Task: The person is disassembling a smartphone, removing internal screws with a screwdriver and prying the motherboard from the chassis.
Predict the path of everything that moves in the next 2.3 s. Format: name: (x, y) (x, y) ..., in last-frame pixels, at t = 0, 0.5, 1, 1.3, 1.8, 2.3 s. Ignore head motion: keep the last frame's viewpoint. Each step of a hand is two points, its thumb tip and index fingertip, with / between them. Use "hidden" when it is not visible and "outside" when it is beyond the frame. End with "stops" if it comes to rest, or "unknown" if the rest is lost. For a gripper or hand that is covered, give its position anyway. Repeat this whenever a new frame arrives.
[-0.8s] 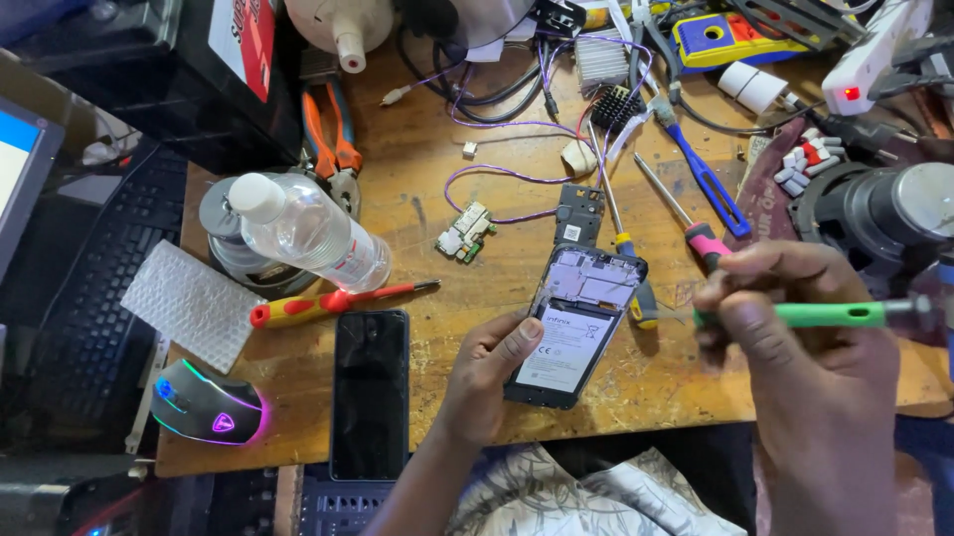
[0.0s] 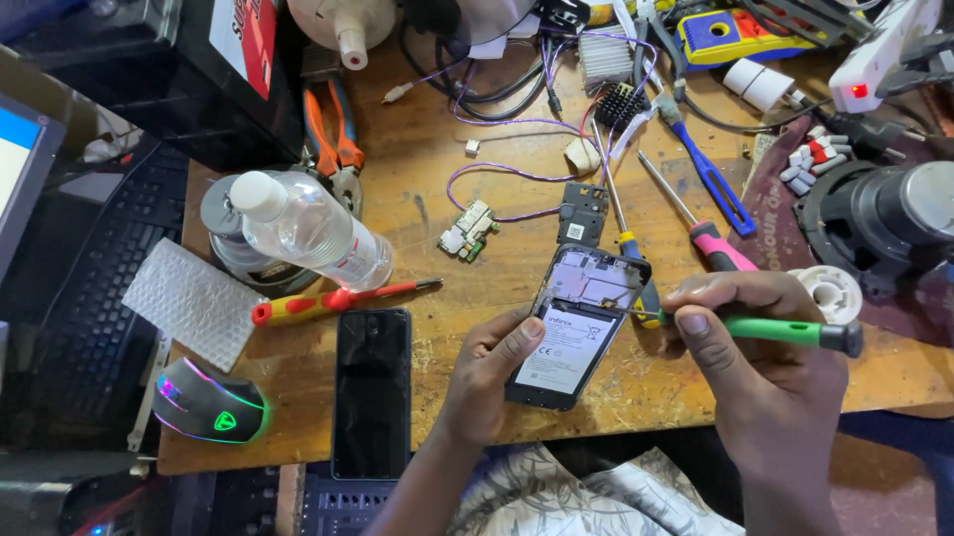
opened smartphone with exposed battery: (577, 328) (576, 333) (578, 337) (579, 338) (564, 322) (548, 297)
green precision screwdriver: (753, 328) (736, 312) (741, 303) (744, 304) (772, 309) (636, 338)
left hand: (536, 329)/(568, 316) (533, 331)/(568, 328) (538, 336)/(573, 333) (538, 339)/(574, 337) (519, 315)/(567, 320) (507, 314)/(540, 279)
right hand: (690, 311)/(705, 299) (677, 309)/(686, 305) (680, 298)/(691, 299) (681, 301)/(694, 300) (729, 292)/(726, 287) (594, 352)/(586, 329)

